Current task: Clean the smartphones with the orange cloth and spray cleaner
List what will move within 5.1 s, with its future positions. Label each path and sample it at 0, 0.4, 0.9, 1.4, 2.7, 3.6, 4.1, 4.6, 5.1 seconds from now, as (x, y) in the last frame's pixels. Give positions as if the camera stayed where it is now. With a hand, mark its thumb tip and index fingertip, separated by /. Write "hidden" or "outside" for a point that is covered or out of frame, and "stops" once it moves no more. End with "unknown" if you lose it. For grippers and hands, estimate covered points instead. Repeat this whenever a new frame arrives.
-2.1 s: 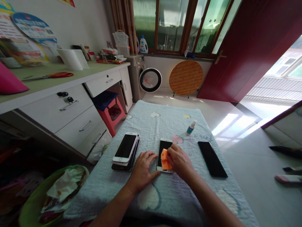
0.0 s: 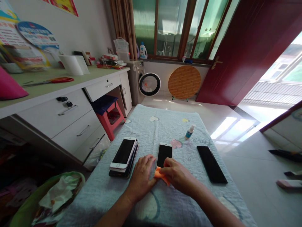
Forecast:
orange cloth: (160, 175) (161, 146) (170, 152) (166, 182) (159, 171) (178, 149) (175, 156) (172, 156) (168, 160)
left hand: (158, 175)/(157, 159) (160, 176)/(159, 160) (160, 176)/(159, 161) (160, 175)/(159, 161) (160, 176)/(156, 156) (162, 179)/(159, 160) (163, 177)/(159, 161) (166, 179)/(160, 164) (160, 174)/(161, 171)
right hand: (164, 174)/(164, 180) (163, 145)/(160, 147) (171, 152)/(169, 154) (169, 180)/(167, 188) (161, 173)/(158, 176) (180, 148)/(176, 146) (175, 153)/(174, 154) (171, 152)/(170, 153) (167, 158)/(165, 156)

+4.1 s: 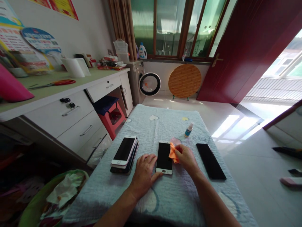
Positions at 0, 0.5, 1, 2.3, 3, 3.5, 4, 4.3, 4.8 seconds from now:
orange cloth: (174, 153) (171, 153) (166, 157) (160, 146) (156, 158) (166, 140) (176, 133) (183, 137) (178, 148)
pink smartphone with white front: (164, 157) (160, 157) (157, 154) (157, 159) (160, 154) (158, 155) (158, 153) (163, 155) (163, 155)
left hand: (162, 173)/(159, 158) (165, 175)/(159, 161) (159, 170)/(159, 167) (156, 169)/(156, 170) (152, 168)/(153, 172) (153, 166)/(153, 169) (150, 161)/(150, 160) (152, 160)/(151, 160) (152, 160)/(152, 157)
right hand: (174, 150)/(173, 152) (169, 149)/(169, 150) (166, 154)/(164, 153) (161, 145)/(157, 148) (159, 158)/(154, 160) (168, 138)/(164, 138) (176, 131)/(174, 130) (184, 134)/(183, 131) (179, 145)/(175, 144)

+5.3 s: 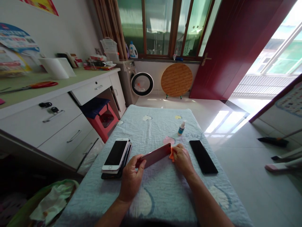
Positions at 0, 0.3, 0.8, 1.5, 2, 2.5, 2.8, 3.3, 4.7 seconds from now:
orange cloth: (172, 153) (171, 147) (172, 153) (176, 147) (172, 150) (173, 150) (173, 150) (169, 149) (163, 142)
pink smartphone with white front: (156, 156) (156, 155) (157, 155) (154, 157) (156, 157) (159, 164) (160, 163) (158, 162) (156, 160)
left hand: (145, 161)/(144, 157) (145, 161)/(145, 158) (145, 161)/(144, 158) (145, 157)/(144, 152) (148, 169)/(149, 156) (147, 177)/(153, 174) (148, 178)/(154, 176) (152, 179)/(154, 178) (151, 176)/(153, 177)
right hand: (173, 150)/(171, 157) (173, 144)/(169, 141) (173, 150)/(171, 156) (177, 144)/(175, 144) (175, 149)/(171, 148) (176, 148)/(172, 147) (176, 148)/(173, 146) (170, 147)/(167, 143) (165, 141)/(160, 141)

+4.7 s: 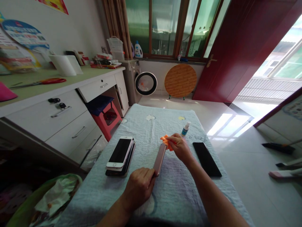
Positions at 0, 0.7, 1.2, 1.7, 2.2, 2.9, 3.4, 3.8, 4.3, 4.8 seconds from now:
orange cloth: (167, 143) (161, 168) (159, 188) (182, 168) (179, 168) (177, 168) (165, 162) (160, 163) (161, 166) (179, 174)
pink smartphone with white front: (159, 160) (162, 157) (162, 161) (167, 160) (161, 158) (167, 154) (167, 154) (167, 154) (166, 154) (165, 156)
left hand: (154, 176)/(156, 177) (154, 177)/(155, 179) (154, 178)/(156, 179) (157, 173)/(162, 172) (152, 171)/(157, 167) (160, 163)/(164, 161) (161, 164)/(162, 159) (160, 165)/(160, 160) (160, 166)/(162, 162) (154, 168)/(160, 166)
right hand: (169, 141)/(164, 141) (163, 169)/(157, 169) (163, 188)/(156, 189) (182, 161)/(180, 159) (179, 163)/(178, 161) (179, 170)/(175, 166) (167, 168)/(162, 168) (160, 168)/(158, 169) (163, 170)/(159, 169) (180, 175)/(175, 174)

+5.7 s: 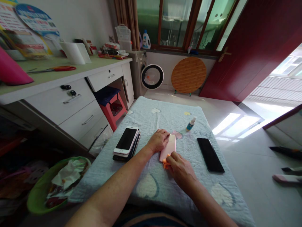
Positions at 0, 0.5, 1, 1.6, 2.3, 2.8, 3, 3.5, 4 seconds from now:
orange cloth: (166, 163) (161, 161) (176, 165) (165, 163) (172, 164) (170, 164) (164, 163) (172, 165) (177, 165)
right hand: (168, 164)/(167, 165) (161, 162)/(163, 162) (175, 163)/(177, 165) (165, 161)/(167, 162) (171, 163)/(174, 163) (170, 163)/(172, 164) (164, 162)/(165, 162) (171, 164)/(174, 164) (176, 164)/(176, 163)

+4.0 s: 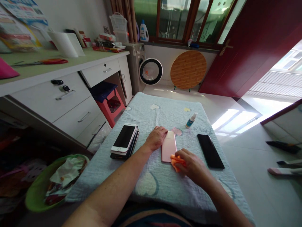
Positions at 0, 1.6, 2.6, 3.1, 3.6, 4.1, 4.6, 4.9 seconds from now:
orange cloth: (176, 162) (168, 141) (167, 167) (170, 154) (164, 134) (164, 159) (162, 136) (171, 135)
left hand: (168, 134)/(169, 134) (163, 134)/(169, 130) (161, 132)/(167, 127) (164, 166)/(168, 156) (162, 164)/(167, 157) (163, 163)/(163, 164) unknown
right hand: (176, 161)/(176, 160) (168, 140)/(166, 141) (168, 165)/(164, 170) (172, 153)/(170, 155) (165, 131)/(163, 135) (165, 157)/(162, 162) (163, 134)/(161, 137) (172, 133)/(169, 135)

